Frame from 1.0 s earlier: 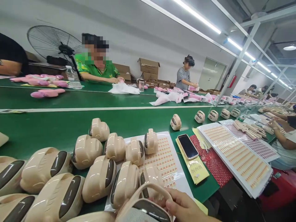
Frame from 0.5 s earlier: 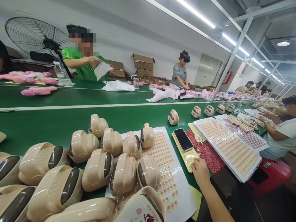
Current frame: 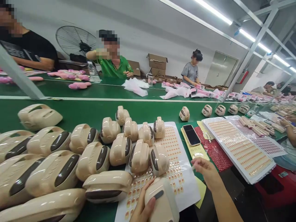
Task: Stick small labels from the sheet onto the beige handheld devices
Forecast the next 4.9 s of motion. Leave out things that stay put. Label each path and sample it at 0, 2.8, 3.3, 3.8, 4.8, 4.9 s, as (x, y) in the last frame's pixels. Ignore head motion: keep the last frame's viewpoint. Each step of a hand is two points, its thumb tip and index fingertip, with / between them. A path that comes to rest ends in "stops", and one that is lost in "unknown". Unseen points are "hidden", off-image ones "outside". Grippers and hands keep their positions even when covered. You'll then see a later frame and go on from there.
beige handheld device with cartoon print: (161, 200) hidden hidden hidden (145, 214) (145, 214)
right hand: (192, 166)/(192, 169) (168, 210)/(158, 206) (178, 206)/(173, 195) (180, 195)/(184, 197) (161, 209)/(163, 215) (160, 210)/(163, 216)

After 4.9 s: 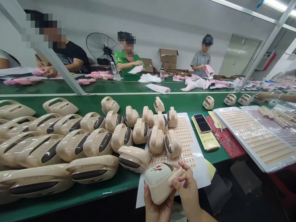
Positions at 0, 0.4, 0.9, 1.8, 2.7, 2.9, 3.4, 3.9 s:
beige handheld device with cartoon print: (160, 180) (159, 181) (160, 180) (161, 182) (152, 190) (159, 194) (168, 195) (169, 194)
left hand: (148, 184)/(158, 171) (146, 185)/(157, 171) (149, 183)/(156, 170) (148, 184)/(163, 171) (132, 201)/(146, 179) (166, 215)/(149, 176) (169, 212)/(166, 180) (171, 213)/(167, 180)
right hand: (173, 180)/(176, 185) (174, 180)/(179, 185) (170, 180)/(175, 184) (177, 170)/(173, 167) (191, 173)/(189, 175) (188, 172)/(190, 172) (171, 188)/(172, 186) (172, 187)/(174, 186)

